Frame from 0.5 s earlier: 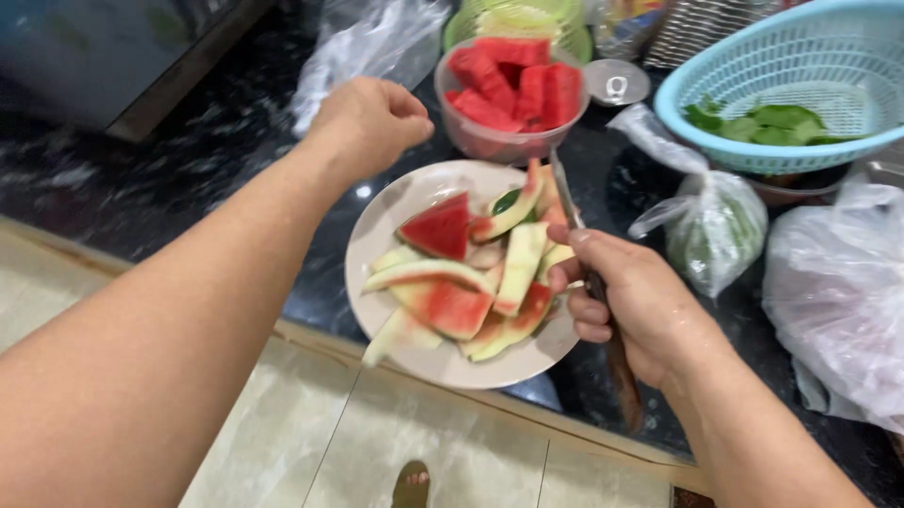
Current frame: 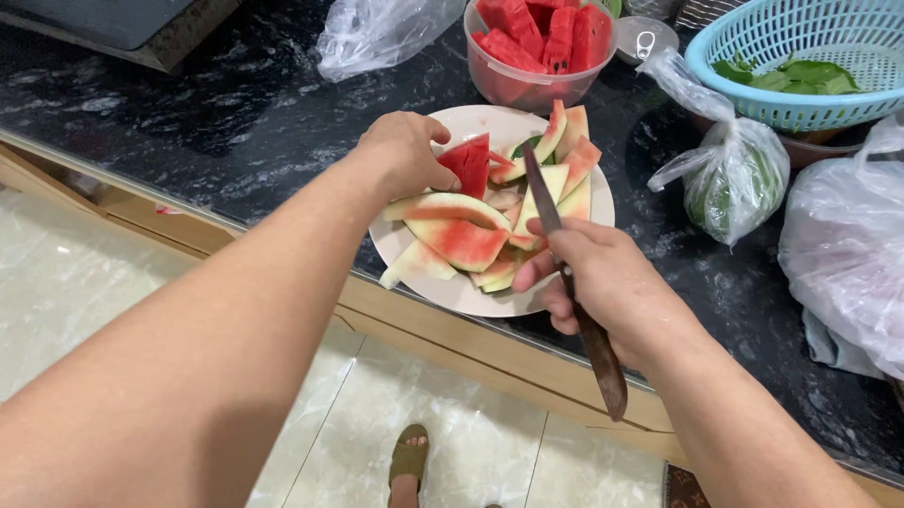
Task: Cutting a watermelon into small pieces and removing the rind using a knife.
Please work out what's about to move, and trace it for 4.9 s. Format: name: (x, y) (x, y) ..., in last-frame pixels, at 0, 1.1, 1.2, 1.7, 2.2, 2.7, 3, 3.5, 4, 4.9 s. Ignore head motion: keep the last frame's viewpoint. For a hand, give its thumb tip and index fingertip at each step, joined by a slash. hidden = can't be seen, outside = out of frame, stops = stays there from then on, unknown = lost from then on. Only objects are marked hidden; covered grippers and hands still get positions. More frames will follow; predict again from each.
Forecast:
wooden-handled knife: (571, 279) (562, 280) (559, 271) (559, 284) (611, 303) (595, 285) (608, 255) (616, 233) (611, 149) (602, 123)
thick red watermelon wedge: (466, 165) (491, 156) (491, 157) (490, 155) (502, 163) (505, 165) (529, 151) (518, 145) (526, 35) (527, 31)
left hand: (455, 191)/(442, 140) (480, 202)/(458, 169) (475, 202)/(455, 172) (460, 182)/(443, 146) (508, 132)/(474, 128) (514, 144)/(500, 125) (514, 168)/(527, 146) (501, 160)/(499, 153) outside/(532, 18) outside/(542, 12)
right hand: (550, 233)/(526, 241) (485, 212)/(507, 229) (476, 223)/(509, 240) (537, 280)/(542, 288) (567, 251)/(574, 276) (569, 242)/(553, 247) (588, 227)/(562, 221) (616, 185)/(577, 197) (603, 96)/(612, 27) (582, 67)/outside

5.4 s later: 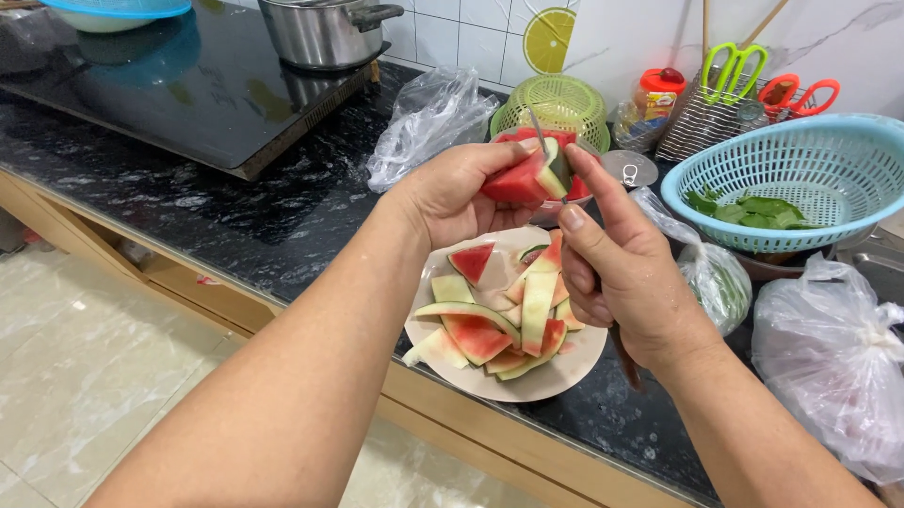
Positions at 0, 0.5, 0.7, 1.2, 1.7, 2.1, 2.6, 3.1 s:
wooden-handled knife: (582, 246) (584, 247) (581, 244) (572, 268) (567, 287) (555, 261) (569, 258) (579, 260)
thick red watermelon wedge: (523, 178) (520, 180) (520, 183) (498, 207) (473, 196) (497, 192) (508, 182) (514, 189)
short strip of watermelon rind: (555, 169) (553, 171) (551, 175) (556, 194) (513, 286) stops
left hand: (530, 141)/(550, 154) (528, 144)/(548, 160) (528, 143)/(551, 161) (506, 166)/(523, 190) (468, 169)/(484, 184) (497, 166)/(513, 179) (510, 150)/(525, 168) (519, 148)/(538, 166)
right hand: (569, 215)/(566, 154) (574, 205)/(565, 151) (572, 205)/(562, 157) (562, 224)/(544, 196) (546, 236)/(537, 239) (525, 224)/(521, 180) (547, 214)/(531, 182) (557, 203)/(542, 163)

